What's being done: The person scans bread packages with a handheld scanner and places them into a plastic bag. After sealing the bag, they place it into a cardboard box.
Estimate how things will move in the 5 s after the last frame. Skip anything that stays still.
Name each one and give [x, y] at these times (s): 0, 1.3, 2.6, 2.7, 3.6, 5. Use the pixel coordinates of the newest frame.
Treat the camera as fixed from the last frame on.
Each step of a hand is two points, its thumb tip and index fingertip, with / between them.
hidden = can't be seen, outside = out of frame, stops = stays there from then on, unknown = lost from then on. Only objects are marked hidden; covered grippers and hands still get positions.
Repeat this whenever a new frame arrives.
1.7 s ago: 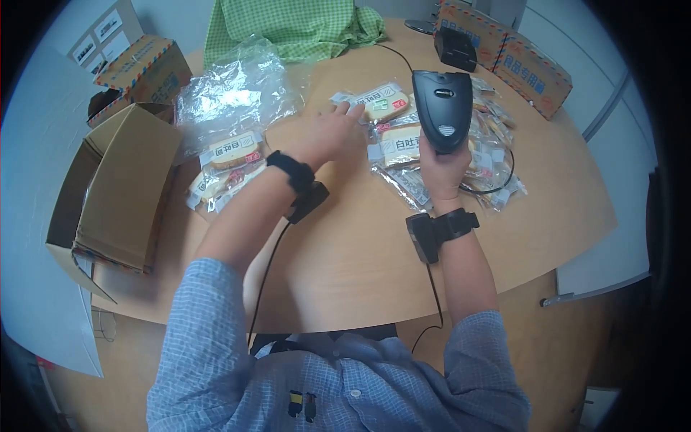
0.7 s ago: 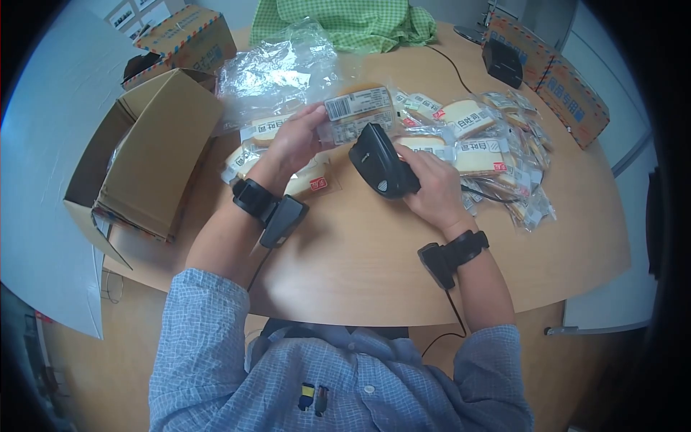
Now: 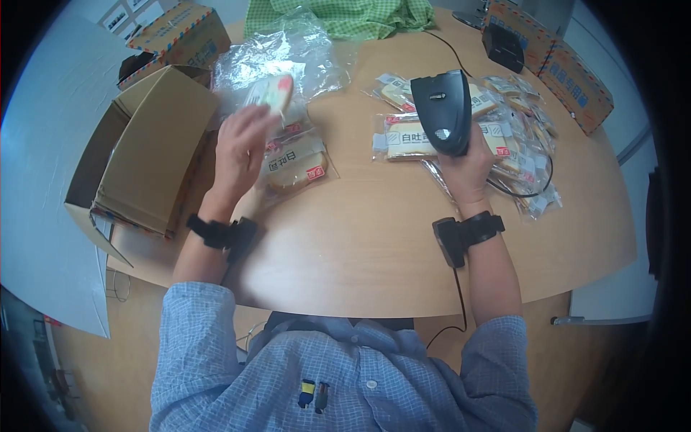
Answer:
black handheld barcode scanner: [443, 110] [393, 140] [469, 105] [459, 106] [389, 147] [455, 110]
wrapped bread slice: [412, 140] [328, 105] [281, 125] [281, 125] [281, 125] hidden
wrapped bread slice: [441, 179] hidden [429, 179] [425, 180] [360, 100] [353, 145]
left hand: [264, 134]/[274, 112] [296, 99]/[309, 98] [381, 179]/[389, 164] [389, 177]/[390, 151] [329, 111]/[342, 101] [418, 123]/[403, 86]
right hand: [441, 138]/[457, 112] [413, 165]/[411, 137] [455, 133]/[476, 117] [451, 135]/[470, 117] [411, 169]/[408, 140] [443, 136]/[464, 120]

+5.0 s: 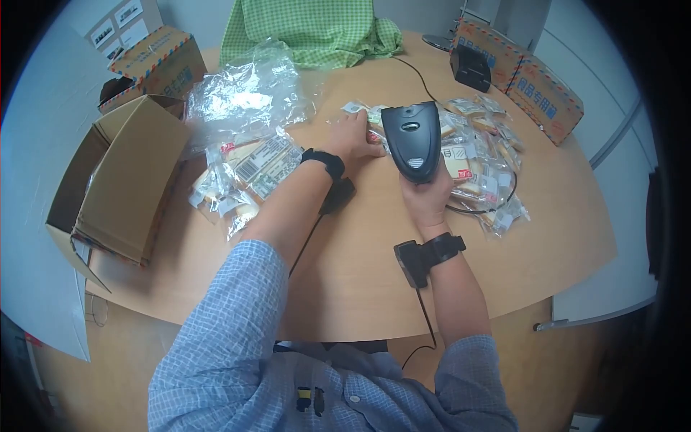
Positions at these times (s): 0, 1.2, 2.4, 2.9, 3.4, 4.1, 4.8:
black handheld barcode scanner: [411, 138] [389, 145] [416, 136] [409, 139] [382, 147] [385, 144] [414, 138]
wrapped bread slice: [371, 121] [327, 116] [306, 156] [306, 156] [306, 156] [306, 156] hidden
wrapped bread slice: hidden hidden [389, 152] [373, 122] [354, 91] [285, 132] [305, 149]
left hand: [380, 151]/[366, 115] [308, 92]/[302, 92] [320, 127]/[317, 118] [408, 160]/[408, 141] [315, 91]/[322, 90] [249, 121]/[255, 122] [373, 130]/[378, 116]
right hand: [400, 165]/[420, 147] [393, 172]/[406, 149] [403, 164]/[426, 142] [402, 165]/[423, 144] [392, 175]/[404, 147] [389, 173]/[401, 147] [405, 164]/[426, 143]

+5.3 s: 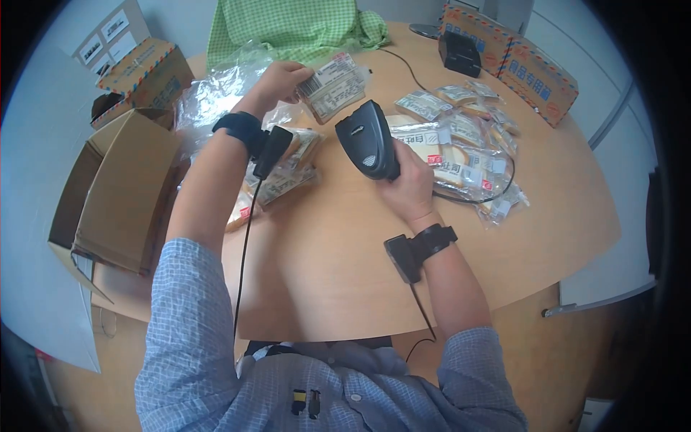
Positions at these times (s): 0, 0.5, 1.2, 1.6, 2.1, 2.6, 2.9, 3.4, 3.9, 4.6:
black handheld barcode scanner: [367, 139] [347, 156] [416, 123] [427, 122] [356, 151] [374, 135] [407, 124] [422, 124] [407, 126] [366, 143]
wrapped bread slice: [335, 86] [331, 106] [293, 127] [271, 141] [271, 141] [271, 141] [271, 141] [271, 141] [271, 141] hidden
wrapped bread slice: [417, 140] [417, 140] [417, 140] [395, 139] [314, 96] [296, 78] [281, 129] [263, 127] stops
wrapped bread slice: hidden [388, 127] [388, 127] [388, 127] [388, 127] [388, 127] [388, 127] [389, 122] [377, 119] [349, 87]
left hand: [311, 68]/[312, 76] [304, 93]/[315, 99] [305, 120]/[303, 102] [389, 154]/[388, 137] [283, 88]/[286, 90] [273, 81]/[276, 75] [277, 132]/[270, 135] [396, 142]/[395, 126] [382, 129]/[380, 107] [332, 69]/[329, 81]
right hand: [378, 166]/[388, 139] [367, 183]/[367, 153] [405, 147]/[424, 132] [409, 144]/[428, 134] [369, 179]/[374, 148] [379, 165]/[390, 139] [397, 150]/[414, 136] [405, 147]/[422, 135] [397, 152]/[417, 135] [380, 170]/[387, 142]

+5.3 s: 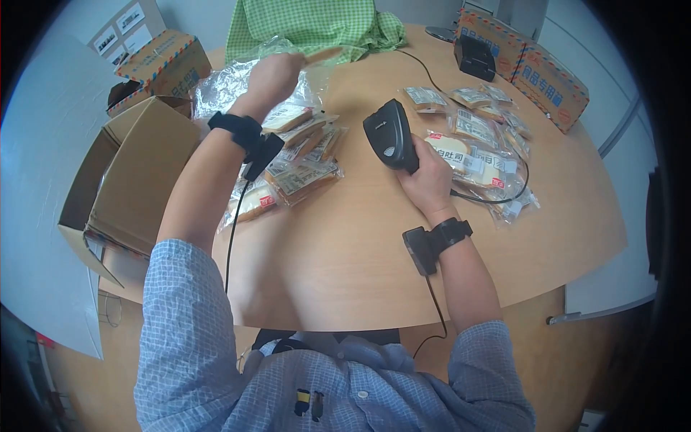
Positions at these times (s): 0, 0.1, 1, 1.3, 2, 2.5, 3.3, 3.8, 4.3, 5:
black handheld barcode scanner: [390, 135] [393, 133] [411, 129] [394, 135] [401, 130] [419, 122] [388, 141] [402, 127] [578, 178] [434, 177]
wrapped bread slice: [318, 56] [321, 62] [339, 103] stops
wrapped bread slice: [425, 99] [425, 99] [433, 89] [353, 81] [361, 155] [369, 158] [378, 163] stops
wrapped bread slice: [447, 151] [447, 151] [447, 151] [447, 151] [447, 151] [455, 148] [346, 95] [331, 136] [339, 133] [339, 133]
wrapped bread slice: [486, 168] [486, 168] [486, 168] [486, 168] [486, 168] [486, 168] [486, 168] [486, 168] [489, 166] [401, 123]
left hand: [293, 69]/[296, 69] [297, 101]/[295, 100] [398, 89]/[407, 90] [306, 78]/[323, 80] [316, 165]/[333, 167] [426, 162]/[437, 149] [318, 86]/[325, 88] [314, 103]/[309, 96] [468, 181]/[480, 157] [367, 119]/[372, 126]
right hand: [398, 163]/[407, 138] [400, 161]/[410, 137] [418, 154]/[429, 132] [404, 162]/[411, 138] [405, 156]/[418, 134] [420, 153]/[437, 132] [402, 169]/[407, 145] [412, 158]/[420, 135] [552, 178]/[549, 176] [445, 204]/[448, 178]

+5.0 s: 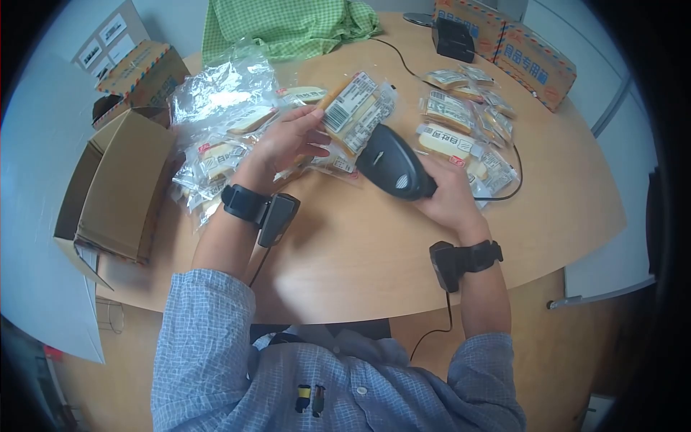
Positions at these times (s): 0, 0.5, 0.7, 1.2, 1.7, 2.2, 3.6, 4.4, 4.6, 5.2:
black handheld barcode scanner: [394, 162] [446, 120] [493, 122] [500, 130] [435, 158] [460, 134] [438, 153] [453, 137] [458, 136] [466, 134]
wrapped bread slice: [356, 110] [316, 145] [327, 149] [341, 131] stops
wrapped bread slice: [448, 143] [448, 143] [448, 143] [458, 141] [383, 123] [363, 161] [320, 207] [320, 207] [339, 211] [334, 201]
wrapped bread slice: hidden [460, 175] [460, 175] [460, 175] [460, 175] [460, 175] [371, 116] [297, 138] [290, 151] [290, 151]
left hand: [321, 110]/[329, 116] [310, 171]/[320, 150] [334, 184]/[345, 161] [426, 146]/[436, 127] [352, 110]/[362, 118] [331, 147]/[337, 147] [340, 119]/[352, 120] [307, 143]/[288, 100] [332, 231]/[322, 177] [328, 234]/[329, 183]
right hand: [408, 190]/[409, 162] [454, 152]/[462, 126] [489, 151]/[502, 133] [490, 154]/[509, 138] [447, 186]/[449, 152] [465, 165]/[474, 139] [449, 184]/[451, 151] [459, 166]/[467, 137] [463, 167]/[469, 141] [466, 161]/[474, 139]

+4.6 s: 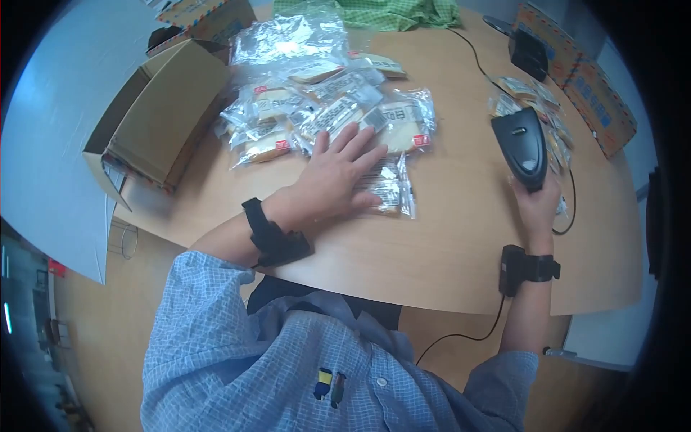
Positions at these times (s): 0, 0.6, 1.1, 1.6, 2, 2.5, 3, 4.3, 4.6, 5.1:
black handheld barcode scanner: [520, 145] [529, 146] [600, 176] [588, 169] [508, 158] [515, 145] [561, 152] [563, 145] [487, 195] [456, 209]
wrapped bread slice: [383, 186] [382, 173] [371, 159] [371, 159] [371, 159] [371, 159] [371, 159] hidden hidden hidden
wrapped bread slice: [562, 196] [562, 196] [562, 196] [536, 188] [477, 115] [411, 38] [367, 101] [344, 120] stops
wrapped bread slice: [517, 118] [517, 118] [517, 118] [517, 118] [517, 118] [517, 118] [517, 118] [505, 154] [429, 152] [332, 165]
left hand: [374, 201]/[378, 145] [369, 203]/[384, 152] [508, 226]/[527, 184] [522, 188]/[517, 176] [448, 106]/[460, 104] [367, 63]/[384, 33] [381, 109]/[394, 79] [482, 137]/[486, 133] [401, 137]/[406, 126] [294, 156]/[307, 140]
right hand: [518, 177]/[529, 153] [523, 172]/[535, 152] [581, 181]/[589, 185] [574, 179]/[584, 180] [512, 191]/[523, 159] [515, 175]/[531, 150] [544, 167]/[560, 165] [548, 168]/[564, 160] [490, 222]/[505, 194] [468, 240]/[480, 207]

